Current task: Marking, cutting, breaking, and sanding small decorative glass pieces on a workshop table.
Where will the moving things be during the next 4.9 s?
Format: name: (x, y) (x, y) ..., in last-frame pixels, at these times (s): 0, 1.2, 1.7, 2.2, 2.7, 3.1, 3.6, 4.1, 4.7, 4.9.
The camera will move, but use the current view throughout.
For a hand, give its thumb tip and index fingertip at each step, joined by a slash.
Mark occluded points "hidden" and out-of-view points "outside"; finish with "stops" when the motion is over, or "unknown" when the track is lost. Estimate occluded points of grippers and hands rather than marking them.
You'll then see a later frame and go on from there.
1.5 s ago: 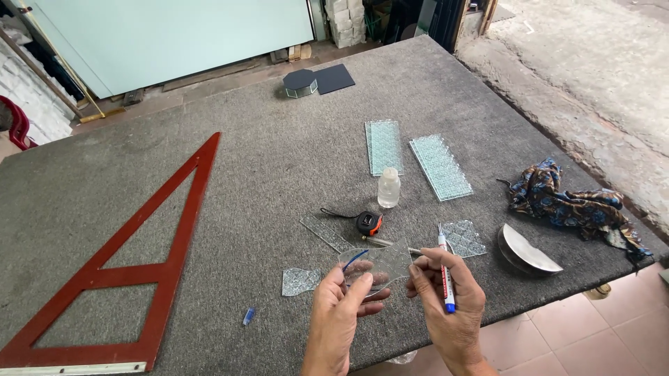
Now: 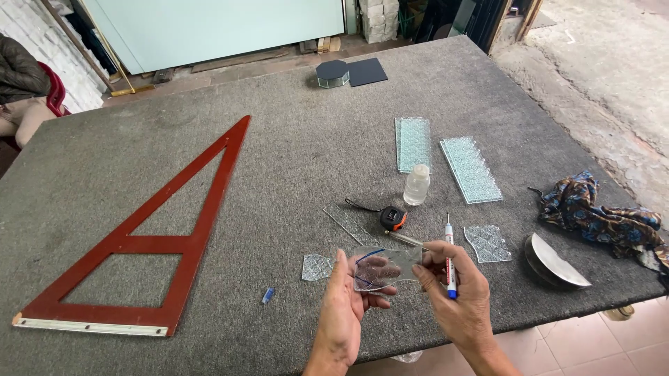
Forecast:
clear glass piece with blue marks: (385, 268) (380, 263) (382, 265) (379, 266) (379, 267) (378, 268) (397, 282) (397, 291) (392, 291) (386, 298)
white and blue marker pen: (451, 261) (415, 282) (437, 285) (433, 281) (443, 280) (453, 269) (447, 268) (444, 276) (459, 292) (468, 284)
left hand: (340, 255)/(383, 258) (387, 267)/(389, 254) (381, 270)/(388, 257) (383, 276)/(387, 256) (355, 260)/(379, 254) (332, 252)/(378, 256) (350, 253)/(394, 269) (395, 293)/(386, 274) (375, 286)/(374, 279) (373, 297)/(367, 289)
right hand: (416, 269)/(423, 248) (398, 288)/(390, 282) (411, 289)/(409, 285) (409, 287)/(406, 280) (415, 287)/(417, 277) (414, 285)/(428, 260) (419, 297)/(421, 257) (413, 314)/(419, 277) (436, 320)/(438, 295) (448, 310)/(449, 293)

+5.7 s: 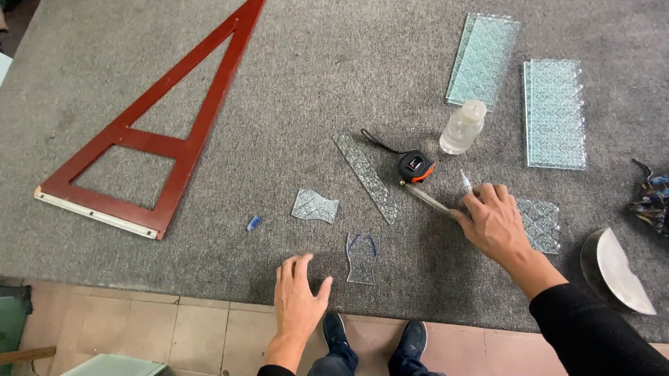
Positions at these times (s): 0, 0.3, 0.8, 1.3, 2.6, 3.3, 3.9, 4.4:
white and blue marker pen: (468, 188) (453, 195) stops
brass-tipped glass cutter: (431, 202) (428, 207) (434, 269) (424, 276) (401, 235) (382, 240) stops
left hand: (329, 278)/(312, 256) (356, 291)/(340, 236) (361, 284)/(350, 233) (359, 285)/(351, 229) (363, 280)/(353, 228) stops
right hand: (453, 215)/(466, 202) (448, 224)/(458, 215) (429, 268)/(428, 269) (417, 276)/(416, 276) (389, 240)/(387, 238) (372, 239)/(377, 241) (369, 237)/(375, 241) (368, 236)/(375, 242)

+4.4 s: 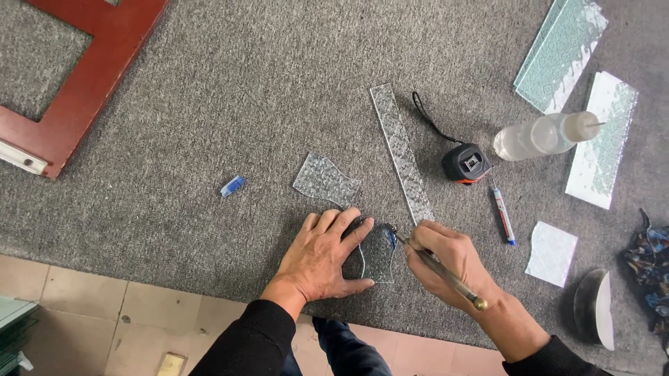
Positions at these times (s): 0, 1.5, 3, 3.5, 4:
clear glass piece with blue marks: (377, 253) (378, 253) hidden hidden (391, 243)
brass-tipped glass cutter: (439, 267) (433, 295) hidden hidden (459, 252)
right hand: (408, 246)/(422, 257) (412, 266)/(427, 284) unknown

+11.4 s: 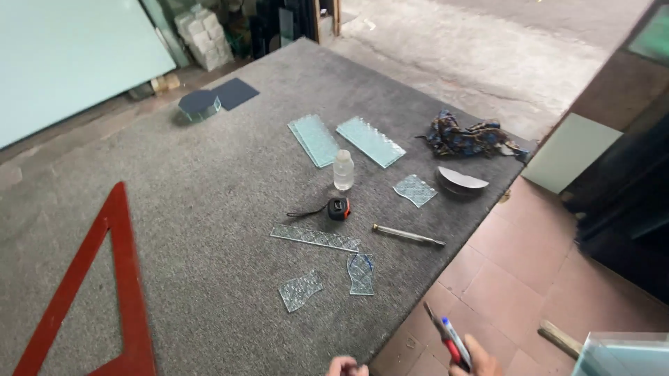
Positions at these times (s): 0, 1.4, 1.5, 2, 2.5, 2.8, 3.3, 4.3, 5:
clear glass piece with blue marks: (361, 274) (395, 290) (399, 293) stops
white and blue marker pen: (456, 341) (373, 203) stops
red-handled pliers: (445, 336) (456, 213) (470, 264) (444, 338) (438, 332) (438, 333) (452, 343) (433, 326) (439, 326)
left hand: (364, 366)/(356, 362) (386, 285)/(385, 280) (391, 287)/(389, 281) (400, 294)/(385, 289) (400, 295)/(384, 289) (400, 294)/(384, 290) (395, 307)/(381, 290) (396, 306)/(380, 298) (395, 305)/(382, 297)
right hand: (455, 363)/(461, 352) (460, 232)/(469, 229) (468, 285)/(484, 283) (467, 370)/(448, 364) (455, 367)/(450, 368) (456, 364)/(454, 365) outside (459, 361)/(461, 363) (462, 357)/(467, 359)

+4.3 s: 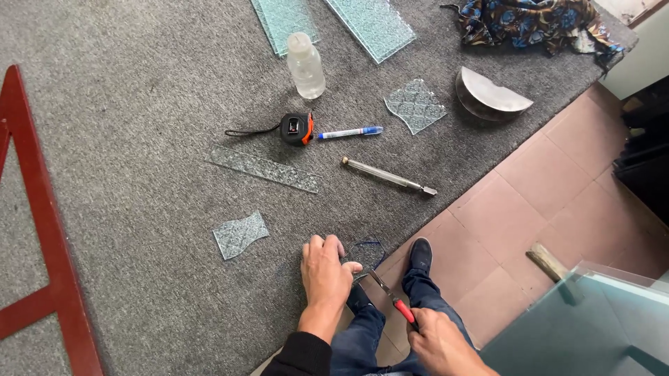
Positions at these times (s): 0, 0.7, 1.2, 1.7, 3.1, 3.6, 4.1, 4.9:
clear glass piece with blue marks: (364, 257) (366, 256) (340, 254) (322, 247) (312, 247) stops
brass-tipped glass cutter: (389, 176) (389, 176) (389, 176) (389, 176) (372, 200) (361, 210) (356, 217) (359, 222)
red-handled pliers: (396, 301) (404, 300) (465, 219) (426, 151) (404, 162) stops
left hand: (360, 267)/(341, 258) (360, 265)/(343, 257) (322, 249)/(325, 247) (300, 247)/(285, 245) (295, 244)/(267, 260) stops
right hand: (419, 333)/(420, 337) (425, 327)/(429, 331) (489, 244)/(483, 235) (440, 169)/(441, 151) (348, 222)/(340, 218) (332, 229)/(338, 226) (324, 232)/(334, 232) (326, 233)/(337, 232)

